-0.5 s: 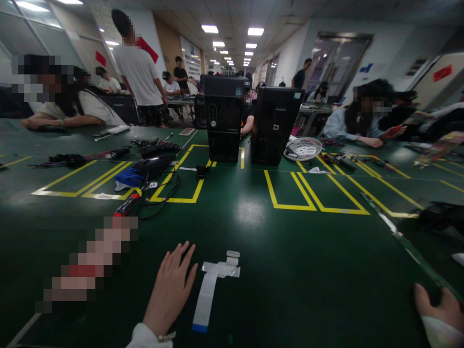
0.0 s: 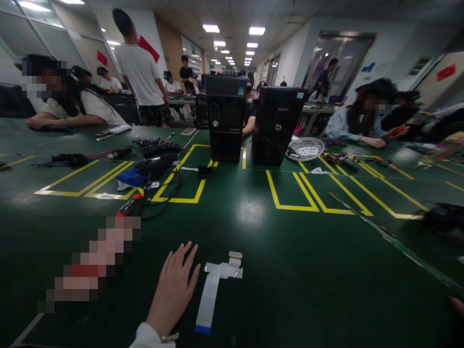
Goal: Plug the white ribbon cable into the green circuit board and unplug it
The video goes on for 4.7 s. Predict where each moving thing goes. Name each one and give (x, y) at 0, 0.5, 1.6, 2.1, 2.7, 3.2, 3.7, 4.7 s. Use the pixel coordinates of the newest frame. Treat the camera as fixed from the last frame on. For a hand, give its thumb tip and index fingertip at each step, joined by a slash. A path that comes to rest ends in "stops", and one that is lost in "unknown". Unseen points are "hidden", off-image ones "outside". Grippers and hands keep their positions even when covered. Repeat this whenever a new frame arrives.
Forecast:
white ribbon cable: (212, 285) (212, 285) (212, 285) (212, 285) (234, 272) (222, 271) (227, 269) (227, 266)
long green circuit board: hidden hidden (225, 223) (228, 223) (229, 236) (226, 241) (227, 241) (229, 238)
left hand: (199, 267)/(197, 246) (199, 266)/(197, 246) (199, 266)/(196, 247) (201, 268)/(202, 248) (235, 294)/(240, 266) (247, 291)/(252, 266) (247, 284)/(255, 262) (251, 281)/(254, 260)

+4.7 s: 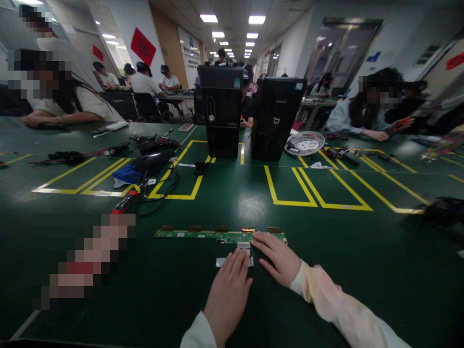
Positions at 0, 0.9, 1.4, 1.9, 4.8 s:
white ribbon cable: (223, 262) (231, 262) (226, 275) (226, 275) hidden
long green circuit board: (221, 235) (222, 236) (222, 236) (221, 236) (418, 234)
left hand: (247, 276)/(250, 255) (247, 274)/(251, 252) (194, 273)/(198, 253) (199, 269)/(202, 249) (199, 269)/(203, 247)
right hand: (261, 261)/(250, 243) (262, 261)/(251, 242) (261, 260)/(251, 242) (253, 277)/(242, 252) unknown

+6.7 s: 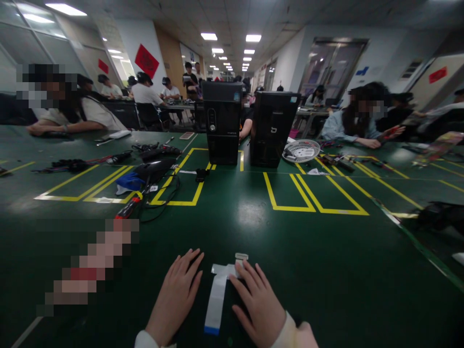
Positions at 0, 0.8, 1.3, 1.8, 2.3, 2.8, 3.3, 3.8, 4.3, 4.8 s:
white ribbon cable: (218, 286) (209, 294) (209, 294) (209, 294) (209, 294) (209, 294) (209, 294) (209, 294) (224, 305) (222, 275)
long green circuit board: (411, 237) (411, 237) (373, 242) (345, 246) (275, 236) (242, 234) (239, 233) (237, 235) (230, 236) (227, 236)
left hand: (200, 273)/(205, 253) (201, 274)/(204, 254) (201, 274)/(203, 253) (202, 274)/(203, 253) (203, 273)/(205, 253) (203, 272)/(205, 253) (202, 273)/(205, 253) (202, 273)/(204, 253) (225, 290)/(231, 267) (249, 290)/(248, 267)
right hand: (236, 308)/(228, 277) (364, 263)/(370, 251) unknown

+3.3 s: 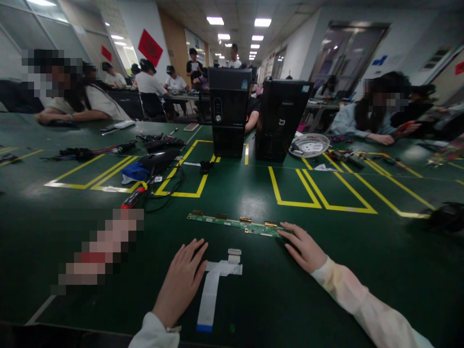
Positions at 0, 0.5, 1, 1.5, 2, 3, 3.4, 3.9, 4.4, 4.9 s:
white ribbon cable: (212, 283) (212, 283) (227, 294) (225, 265) (231, 254) (230, 252) (230, 250) (230, 251) (229, 250) (232, 265)
long green circuit board: (245, 225) (242, 228) (234, 228) stops
left hand: (206, 263)/(208, 244) (205, 263)/(208, 243) (228, 280)/(234, 259) (252, 282)/(251, 259) (258, 271)/(257, 250) (255, 269)/(255, 247) (252, 268)/(255, 246) (258, 274)/(255, 245) (263, 272)/(254, 245) (229, 265)/(230, 240)
right hand: (287, 246)/(279, 232) (276, 252)/(268, 235) (267, 255)/(260, 235) (263, 254)/(256, 235) (263, 253)/(256, 235) unknown

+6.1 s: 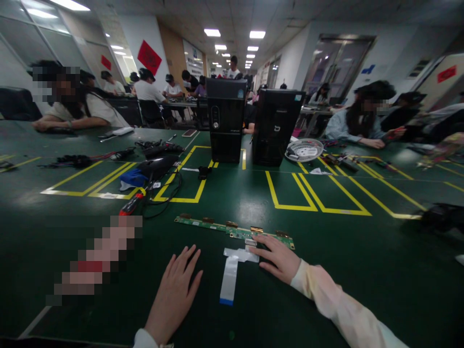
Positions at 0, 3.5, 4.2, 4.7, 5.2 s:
white ribbon cable: (231, 268) hidden (233, 256) (205, 277) (202, 280)
long green circuit board: (234, 231) (415, 241) stops

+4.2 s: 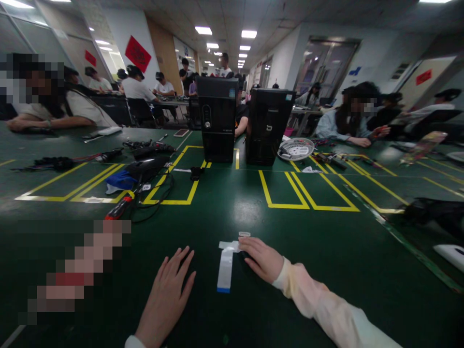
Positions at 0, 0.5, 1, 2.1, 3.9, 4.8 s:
white ribbon cable: (227, 258) (197, 282) (194, 284) stops
long green circuit board: (397, 234) (397, 234) (397, 234) (392, 232) (332, 239) (225, 228)
right hand: (247, 261)/(238, 249) (219, 292)/(209, 271) (219, 306)/(207, 273) (385, 233)/(395, 239) (368, 271)/(372, 255) (266, 250)/(263, 231)

